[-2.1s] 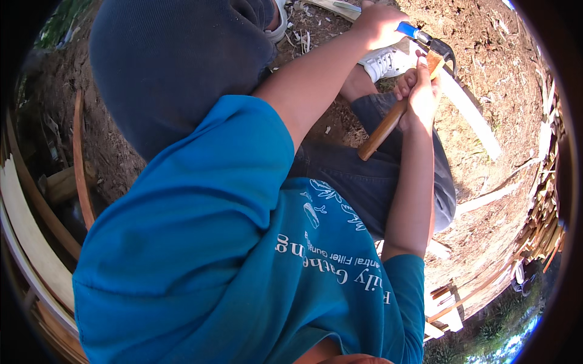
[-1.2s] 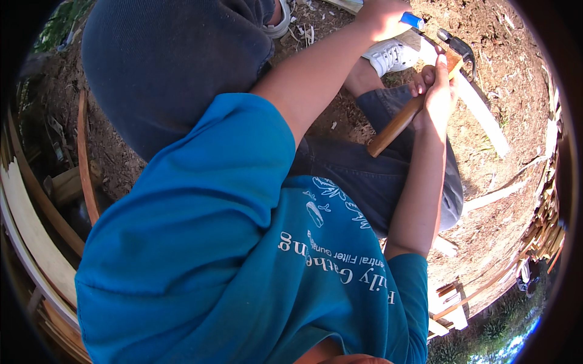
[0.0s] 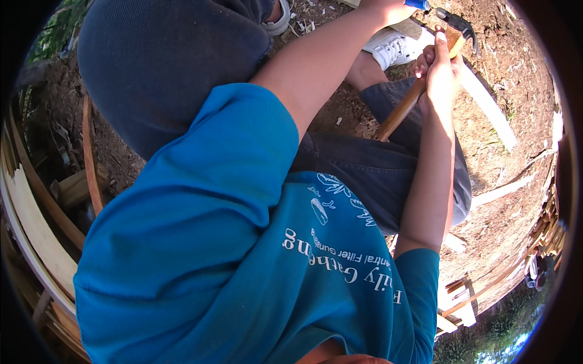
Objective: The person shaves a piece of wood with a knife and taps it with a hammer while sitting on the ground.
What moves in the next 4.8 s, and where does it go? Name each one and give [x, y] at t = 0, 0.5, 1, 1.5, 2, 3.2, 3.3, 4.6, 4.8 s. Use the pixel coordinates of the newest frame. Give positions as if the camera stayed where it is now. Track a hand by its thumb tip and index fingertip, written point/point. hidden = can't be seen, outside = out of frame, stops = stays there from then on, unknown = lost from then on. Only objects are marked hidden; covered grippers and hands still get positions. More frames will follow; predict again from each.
claw hammer with wooden handle: [430, 73] [431, 68] [423, 76] [417, 72] [399, 67] [437, 36] [436, 34] [481, 83] [505, 132]
knife with blue handle: [410, 3] [390, 5] [412, 28] [411, 20] hidden outside outside [440, 14] [447, 21]
left hand: [416, 2]/[411, 0] outside [417, 6]/[428, 18] [416, 25]/[417, 10] unknown
right hand: [438, 35]/[435, 43] [441, 31]/[438, 35] [429, 35]/[428, 40] [434, 24]/[422, 27] [414, 32]/[413, 37] [431, 41]/[440, 27] [430, 37]/[439, 24] [473, 79]/[481, 71] [499, 109]/[501, 104]

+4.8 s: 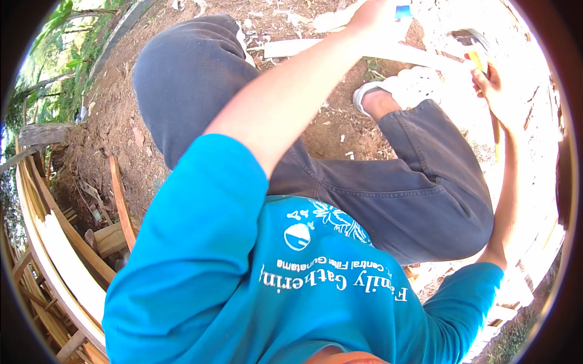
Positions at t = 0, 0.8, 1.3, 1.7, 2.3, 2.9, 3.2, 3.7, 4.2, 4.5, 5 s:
claw hammer with wooden handle: [487, 86] [484, 80] [462, 71] [475, 80] [435, 102] [432, 95] [437, 85] stops
knife with blue handle: [397, 12] [379, 27] [374, 27] [377, 34] [386, 33] [380, 27] [379, 26] [385, 33] stops
left hand: [404, 31]/[400, 20] [403, 29]/[394, 21] [406, 34]/[393, 26] [404, 28]/[409, 31] [405, 36]/[409, 20] [405, 30]/[404, 19] [405, 28]/[402, 17] [403, 37]/[401, 32] [403, 40]/[402, 36] stops
right hand: [471, 67]/[474, 62] [482, 63]/[477, 69] [457, 49]/[456, 54] [468, 52]/[468, 50] [444, 71]/[440, 70] [438, 65]/[434, 64] [438, 60]/[435, 61] [431, 51]/[430, 51] [433, 48]/[432, 51] [436, 50]/[437, 54] [433, 52]/[435, 58]

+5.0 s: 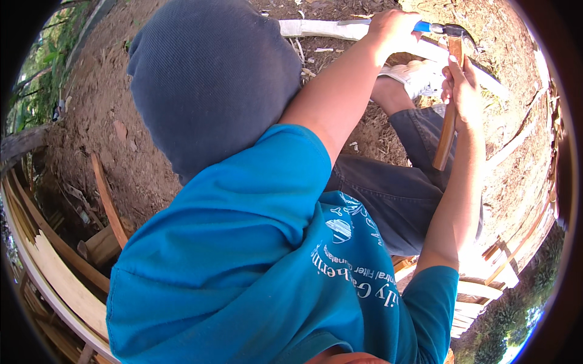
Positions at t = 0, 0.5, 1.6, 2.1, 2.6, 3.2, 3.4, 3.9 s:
claw hammer with wooden handle: [454, 89] [450, 85] [458, 83] [457, 81] [456, 79] [449, 79] [451, 77] [441, 76]
left hand: [418, 36]/[415, 27] [423, 43]/[420, 23] [420, 31]/[419, 15] [421, 30]/[426, 13] [414, 29]/[418, 21] [409, 24]/[413, 17] [411, 25]/[416, 17] [409, 29]/[422, 14]
right hand: [454, 55]/[454, 60] [450, 55]/[454, 50] [455, 49]/[454, 48] [452, 49]/[451, 47] [452, 47]/[451, 46] [448, 46]/[448, 47] [450, 44]/[448, 43] [440, 43]/[441, 49]

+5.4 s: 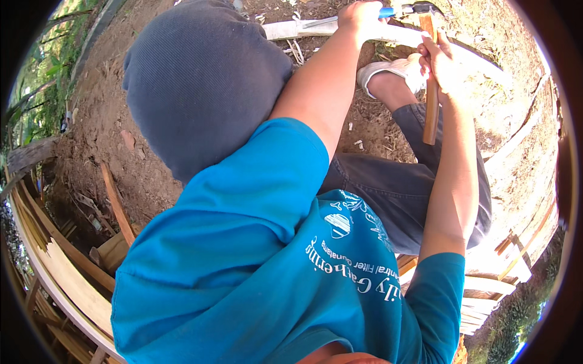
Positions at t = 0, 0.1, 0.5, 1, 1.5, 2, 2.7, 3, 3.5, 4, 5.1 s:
claw hammer with wooden handle: [432, 69] [435, 71] [452, 75] [440, 75] [455, 75] [446, 72] [444, 72] [449, 73] [444, 64] [448, 66] [441, 76]
knife with blue handle: [361, 15] [364, 18] [389, 21] [384, 19] [388, 13] [387, 13] [381, 12] [385, 14] [379, 10] [385, 15] [384, 18]
left hand: [400, 17]/[393, 12] [397, 22]/[388, 18] [414, 30]/[407, 23] [407, 25]/[408, 19] outside/[414, 10] [408, 0]/[413, 10] [404, 1]/[411, 13] [400, 1]/[407, 11] [401, 5]/[407, 15] [402, 24]/[401, 18] [399, 21]/[397, 16]
right hand: [429, 32]/[430, 36] [432, 36]/[433, 38] [454, 41]/[454, 48] [440, 39]/[440, 46] [455, 40]/[455, 45] [447, 41]/[447, 45] [446, 37]/[447, 42] [447, 38]/[448, 43] [448, 35]/[449, 43] [445, 35]/[447, 39] [439, 40]/[441, 39]

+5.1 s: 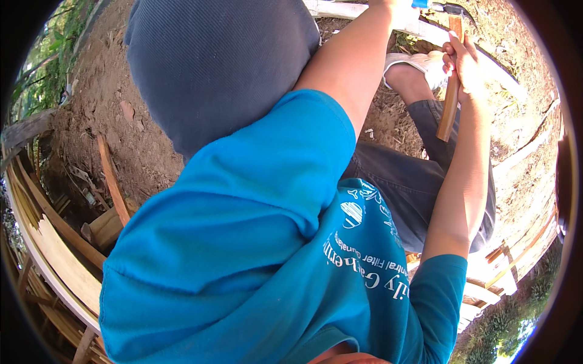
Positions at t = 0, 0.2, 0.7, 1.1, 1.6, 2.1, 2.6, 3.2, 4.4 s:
claw hammer with wooden handle: [455, 67] [451, 65] [449, 59] [464, 60] [449, 59] [450, 66] [449, 70] [439, 50] [449, 62]
knife with blue handle: [399, 3] outside [388, 1] outside outside [396, 1] [396, 7] outside hidden
left hand: [414, 7]/[412, 1] [411, 5]/[407, 0] [406, 8]/[400, 4] [418, 3]/[413, 4] outside outside/[419, 5] outside/[417, 9] [411, 2]/[411, 3] outside/[423, 2]
right hand: [456, 30]/[458, 29] [445, 31]/[446, 29] [451, 25]/[453, 31] [469, 26]/[471, 33] [451, 25]/[452, 31] [449, 31]/[451, 37] [446, 32]/[448, 39] [443, 29]/[444, 32] [445, 28]/[446, 32]

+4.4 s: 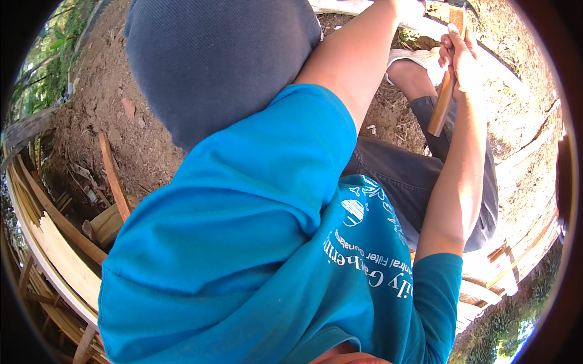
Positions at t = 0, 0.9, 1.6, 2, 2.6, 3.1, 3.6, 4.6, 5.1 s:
claw hammer with wooden handle: [453, 61] [455, 58] [456, 58] [452, 60] [450, 58] [447, 60] [445, 65] [466, 63] [455, 67]
left hand: outside/[427, 2] outside outside/[418, 3] outside outside/[413, 0] [408, 1]/[408, 1] [416, 15]/[407, 10] [417, 9]/[412, 1] outside
right hand: [449, 28]/[450, 32] [461, 27]/[462, 32] [465, 26]/[465, 31] [450, 23]/[453, 31] [459, 23]/[458, 29] [451, 27]/[452, 32] [447, 32]/[448, 38] [469, 29]/[469, 36] [454, 31]/[455, 35]

